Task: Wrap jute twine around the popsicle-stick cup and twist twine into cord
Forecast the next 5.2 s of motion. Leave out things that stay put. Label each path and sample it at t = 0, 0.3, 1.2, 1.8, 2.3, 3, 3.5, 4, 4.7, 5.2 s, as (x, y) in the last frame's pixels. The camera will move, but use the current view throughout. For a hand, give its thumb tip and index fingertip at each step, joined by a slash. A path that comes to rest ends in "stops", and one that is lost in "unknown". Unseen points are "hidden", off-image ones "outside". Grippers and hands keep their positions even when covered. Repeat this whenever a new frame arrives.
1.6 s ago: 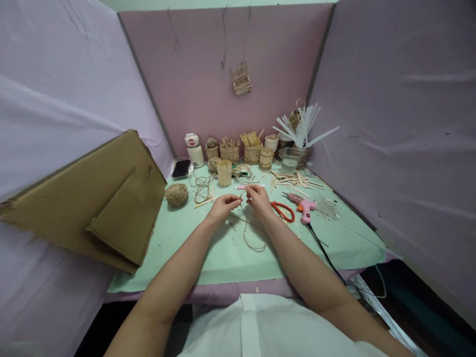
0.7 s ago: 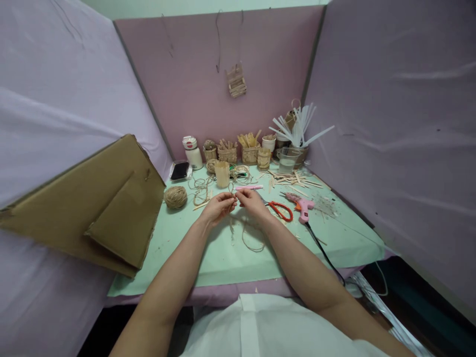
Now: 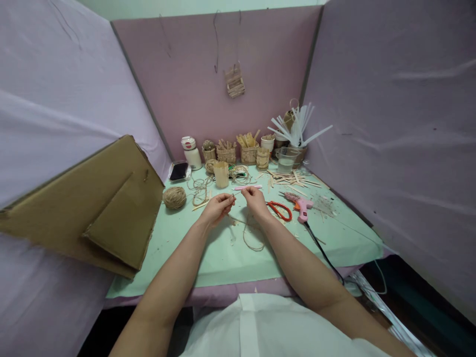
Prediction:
right hand: (243, 188)/(244, 194) (243, 191)/(242, 193) (237, 192)/(236, 194) (235, 193)/(235, 197) (235, 193)/(235, 197) (236, 192)/(233, 198) (237, 194)/(236, 194) (236, 194)/(234, 196) (235, 195)/(234, 197) (247, 186)/(246, 190)

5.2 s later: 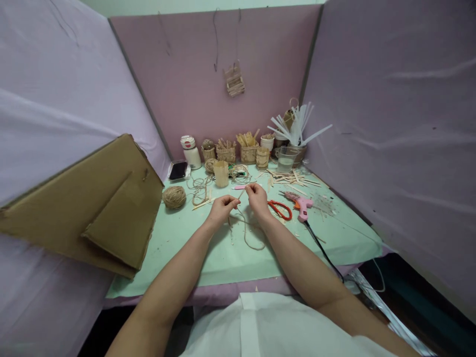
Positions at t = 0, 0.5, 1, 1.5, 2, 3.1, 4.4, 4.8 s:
left hand: (241, 200)/(240, 204) (236, 196)/(239, 200) (236, 197)/(236, 200) (235, 196)/(237, 199) (230, 195)/(233, 195) stops
right hand: (247, 185)/(246, 189) (246, 184)/(241, 188) (239, 191)/(237, 195) (246, 191)/(245, 184) (233, 194)/(232, 194) stops

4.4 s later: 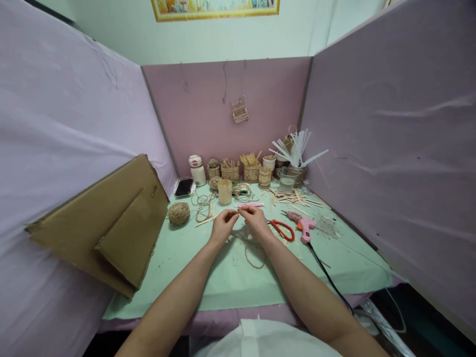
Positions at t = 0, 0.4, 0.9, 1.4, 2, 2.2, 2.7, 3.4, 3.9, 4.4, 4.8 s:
right hand: (239, 209)/(239, 212) (238, 211)/(236, 212) (238, 212)/(236, 216) (239, 212)/(237, 212) (240, 213)/(239, 215) (239, 213)/(238, 214) (241, 210)/(242, 213) (238, 210)/(235, 210) (246, 207)/(244, 202) (241, 209)/(241, 212) (240, 209)/(241, 213)

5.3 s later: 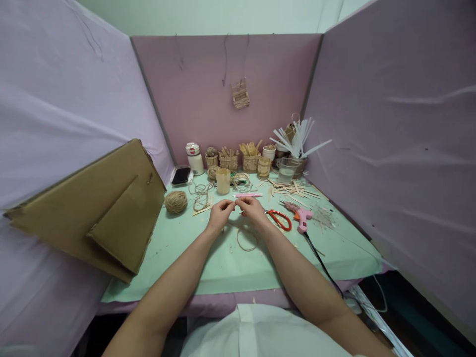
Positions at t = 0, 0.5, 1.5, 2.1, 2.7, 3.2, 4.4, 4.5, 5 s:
right hand: (236, 201)/(237, 204) (236, 201)/(236, 204) (236, 200)/(236, 203) (251, 193)/(251, 196) (239, 199)/(235, 194) (247, 193)/(246, 197) (236, 203)/(233, 202) (236, 202)/(233, 203) (240, 199)/(239, 201)

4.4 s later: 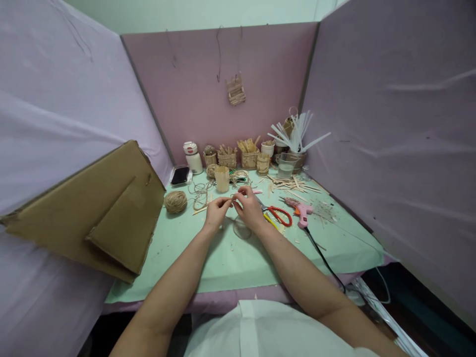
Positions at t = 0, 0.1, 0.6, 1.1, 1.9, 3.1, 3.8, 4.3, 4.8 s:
left hand: (232, 200)/(233, 201) (232, 200)/(233, 201) (236, 203)/(238, 206) (235, 201)/(236, 208) (233, 201)/(233, 202) (233, 201)/(231, 202) (235, 203)/(236, 204) (243, 207)/(243, 211) (234, 201)/(235, 200)
right hand: (236, 201)/(232, 200) (235, 199)/(233, 200) (239, 196)/(239, 199) (236, 198)/(237, 199) (237, 199)/(236, 194) (235, 200)/(234, 202) (236, 199)/(236, 203) (249, 192)/(248, 196) (245, 189)/(241, 190)

